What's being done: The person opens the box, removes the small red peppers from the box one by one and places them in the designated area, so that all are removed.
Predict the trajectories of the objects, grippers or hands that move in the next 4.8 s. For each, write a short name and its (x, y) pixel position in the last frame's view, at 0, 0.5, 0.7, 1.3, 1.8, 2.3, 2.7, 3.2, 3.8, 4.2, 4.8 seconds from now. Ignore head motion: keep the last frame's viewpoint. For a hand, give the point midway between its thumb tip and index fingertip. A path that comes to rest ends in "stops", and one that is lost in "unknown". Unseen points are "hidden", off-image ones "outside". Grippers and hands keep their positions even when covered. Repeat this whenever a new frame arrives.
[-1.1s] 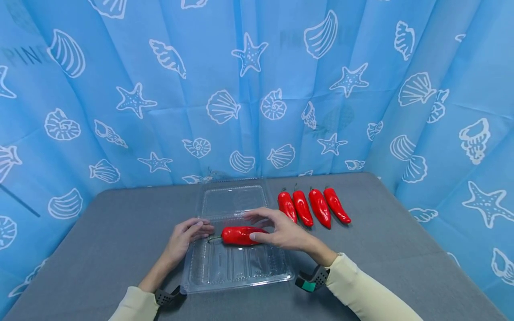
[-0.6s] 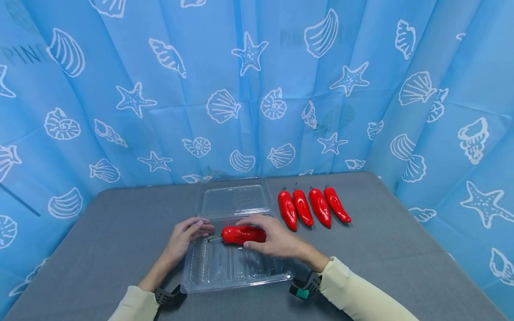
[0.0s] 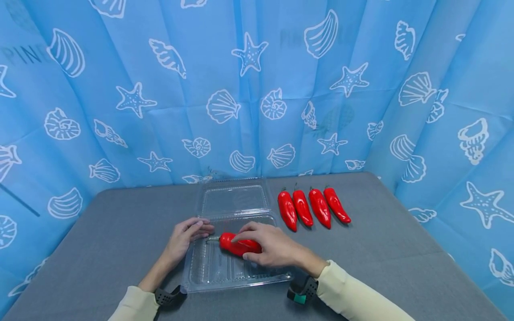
red pepper: (242, 246) (239, 253) (240, 254) (244, 255) (243, 253) (243, 257) (243, 248) (244, 238) (261, 216) (285, 202) (326, 182)
right hand: (244, 251) (242, 258) (242, 259) (244, 260) (246, 260) (247, 267) (243, 258) (244, 242) (263, 218) (286, 201) (328, 181)

